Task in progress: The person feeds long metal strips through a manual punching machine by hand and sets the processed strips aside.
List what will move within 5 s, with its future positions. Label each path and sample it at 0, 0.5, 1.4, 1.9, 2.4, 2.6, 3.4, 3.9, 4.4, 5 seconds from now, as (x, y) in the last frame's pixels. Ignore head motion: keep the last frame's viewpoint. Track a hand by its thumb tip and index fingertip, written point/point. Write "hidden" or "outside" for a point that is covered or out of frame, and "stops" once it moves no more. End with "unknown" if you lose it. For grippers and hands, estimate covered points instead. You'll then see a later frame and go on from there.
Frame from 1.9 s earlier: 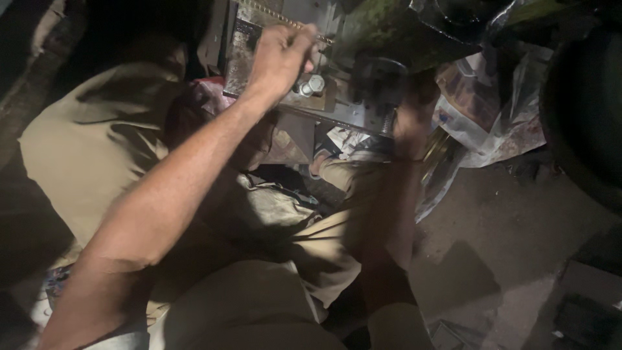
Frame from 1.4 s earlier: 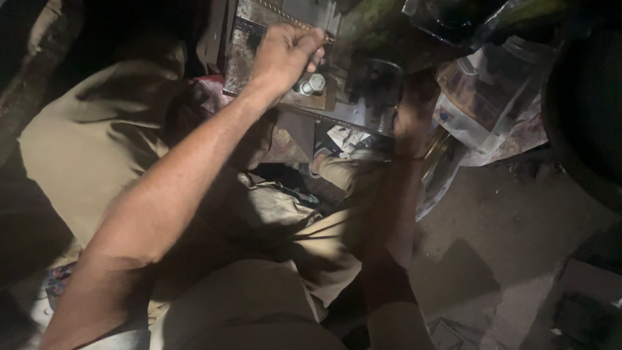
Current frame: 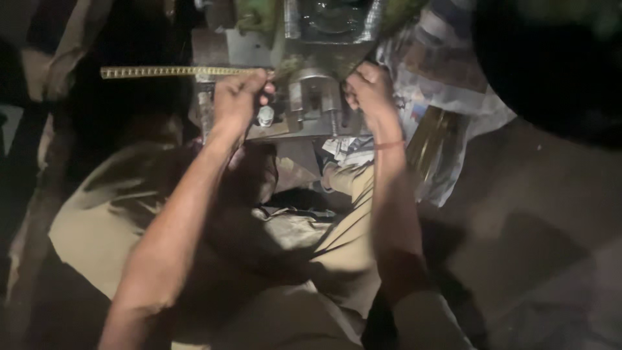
perforated brass strip: (190, 71) (185, 63) (182, 64) (182, 61) (181, 63) (177, 63) (208, 60) (213, 57) (217, 58) (211, 58)
long brass strip: hidden hidden hidden hidden hidden hidden hidden hidden (428, 152) (438, 143)
left hand: (264, 71)/(273, 75) (265, 68)/(271, 77) (270, 70)/(278, 84) (273, 69)/(280, 84) (268, 69)/(275, 80) (268, 68)/(277, 76) (237, 78)/(228, 68) (243, 68)/(211, 58) (245, 68)/(224, 56) (258, 61)/(263, 70)
right hand: (349, 78)/(349, 80) (350, 77)/(349, 82) (351, 80)/(357, 83) (350, 80)/(355, 83) (351, 80)/(354, 82) (350, 81)/(351, 84) (416, 116)/(419, 111) (412, 176)/(413, 177) (419, 179)/(419, 182) (438, 162)/(442, 160)

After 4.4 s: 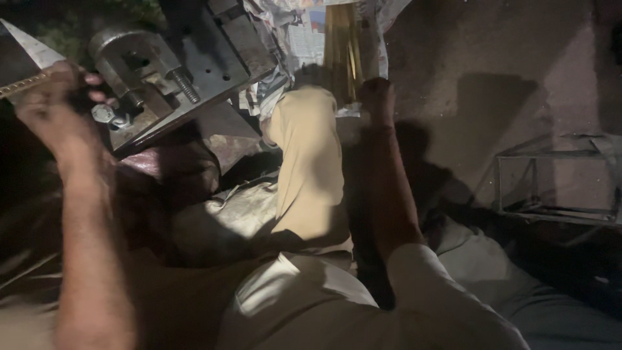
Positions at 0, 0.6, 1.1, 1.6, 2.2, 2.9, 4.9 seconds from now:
perforated brass strip: (25, 84) outside outside outside outside outside hidden
long brass strip: (358, 53) (356, 40) (355, 26) outside outside outside hidden
left hand: (67, 77)/(38, 76) (65, 63)/(82, 70) (41, 80)/(64, 84) (44, 80)/(68, 81) (42, 83)/(67, 84) (39, 84)/(66, 88) outside
right hand: (362, 88)/(364, 91) (366, 60)/(368, 57) (338, 33)/(328, 28) outside (256, 7)/outside outside (246, 7)/(240, 17)

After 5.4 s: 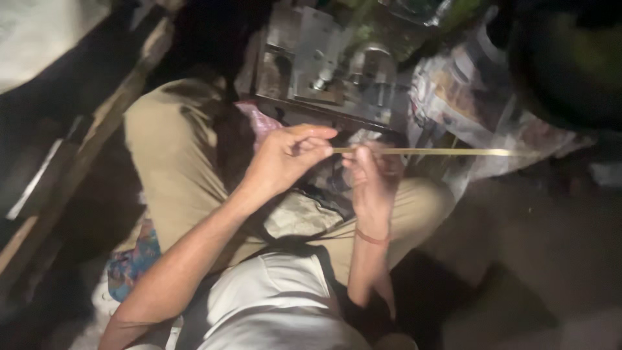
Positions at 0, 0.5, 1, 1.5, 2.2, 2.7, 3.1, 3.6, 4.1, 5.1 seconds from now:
long brass strip: (428, 152) (486, 152) (486, 154) (489, 152) (477, 99) (503, 96) (501, 102) (505, 105) (506, 103) (508, 109)
left hand: (327, 151)/(331, 129) (329, 74)/(329, 61) (356, 62)/(356, 59) (351, 60)/(351, 61) (355, 60)/(354, 63) (360, 50)/(355, 58) (357, 47)/(358, 49) (351, 45)/(353, 47) (347, 42)/(348, 42) (346, 52)/(348, 46)
right hand: (365, 149)/(370, 142) (501, 161)/(494, 152) (478, 138)/(465, 132) (481, 136)/(467, 131) (492, 96)/(471, 93) (494, 90)/(476, 89) (490, 92)/(473, 91) (483, 93)/(469, 91) (484, 100)/(472, 87) (473, 96)/(467, 92)

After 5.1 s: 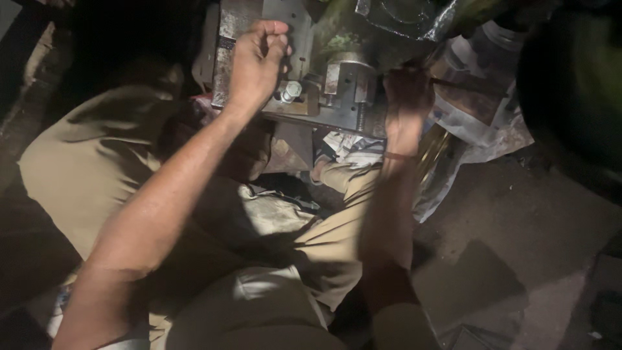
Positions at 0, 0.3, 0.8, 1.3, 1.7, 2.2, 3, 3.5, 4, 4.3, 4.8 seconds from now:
long brass strip: (439, 83) (438, 81) (438, 79) (414, 76) (427, 74) (445, 72) (432, 85) (435, 82) (440, 83) (440, 83) (432, 85)
left hand: (283, 39)/(284, 31) (281, 38)/(284, 29) (282, 41)/(284, 33) (203, 107)/(178, 96) (164, 200)/(138, 168) (128, 304)/(107, 296) (140, 294)/(136, 284) (132, 303)/(129, 293) (129, 299)/(126, 295) (108, 306)/(95, 287) (264, 49)/(260, 34)
right hand: (408, 72)/(402, 68) (427, 77)/(412, 68) (389, 79)/(395, 71) (394, 78)/(400, 65) (386, 73)/(388, 61) (402, 69)/(398, 61) (417, 81)/(410, 66) (423, 81)/(411, 66) (392, 87)/(396, 78) (414, 79)/(408, 72) (392, 83)/(390, 73)

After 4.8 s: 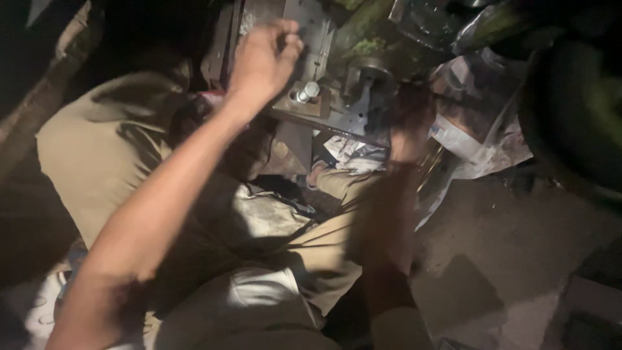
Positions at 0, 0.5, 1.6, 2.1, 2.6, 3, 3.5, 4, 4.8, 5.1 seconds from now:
long brass strip: (439, 97) (436, 94) (437, 97) (440, 95) (439, 95) (435, 92) (432, 92) (430, 90) (424, 90) (420, 88)
left hand: (298, 41)/(295, 28) (319, 47)/(313, 59) (314, 53)/(311, 60) (319, 48)/(315, 59) (317, 46)/(314, 55) (315, 43)/(312, 53) (319, 49)/(317, 61) (315, 46)/(314, 56) (315, 44)/(314, 52) (317, 47)/(319, 55)
right hand: (403, 92)/(402, 83) (396, 90)/(396, 85) (432, 92)/(424, 79) (424, 88)/(427, 77) (419, 88)/(425, 79) (416, 91)/(421, 84) (431, 87)/(429, 73) (419, 93)/(417, 91) (431, 88)/(425, 81) (423, 91)/(425, 81)

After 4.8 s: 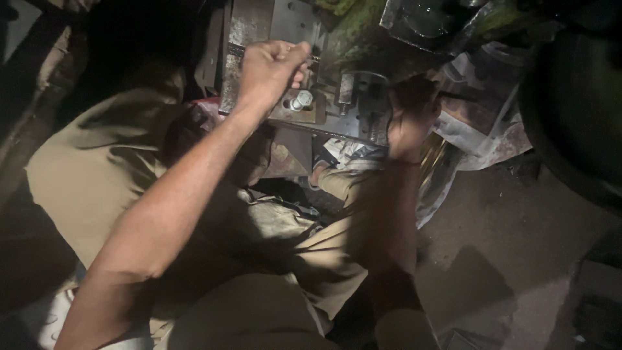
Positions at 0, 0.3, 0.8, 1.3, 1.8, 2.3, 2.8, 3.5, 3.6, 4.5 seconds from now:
long brass strip: (420, 87) (415, 86) (416, 87) (406, 84) (391, 79) (387, 80) (387, 79) (313, 57) stops
left hand: (304, 49)/(304, 57) (306, 52)/(309, 60) (304, 51)/(304, 60) (301, 50)/(302, 61) (304, 49)/(308, 58) (301, 48)/(307, 62) stops
right hand: (428, 84)/(422, 77) (420, 87)/(422, 77) (401, 98)/(399, 93) (411, 91)/(416, 81) (417, 86)/(423, 75) (407, 90)/(408, 90) (406, 93)/(408, 89) (427, 85)/(426, 76) (425, 83)/(428, 74) (427, 88)/(426, 85)

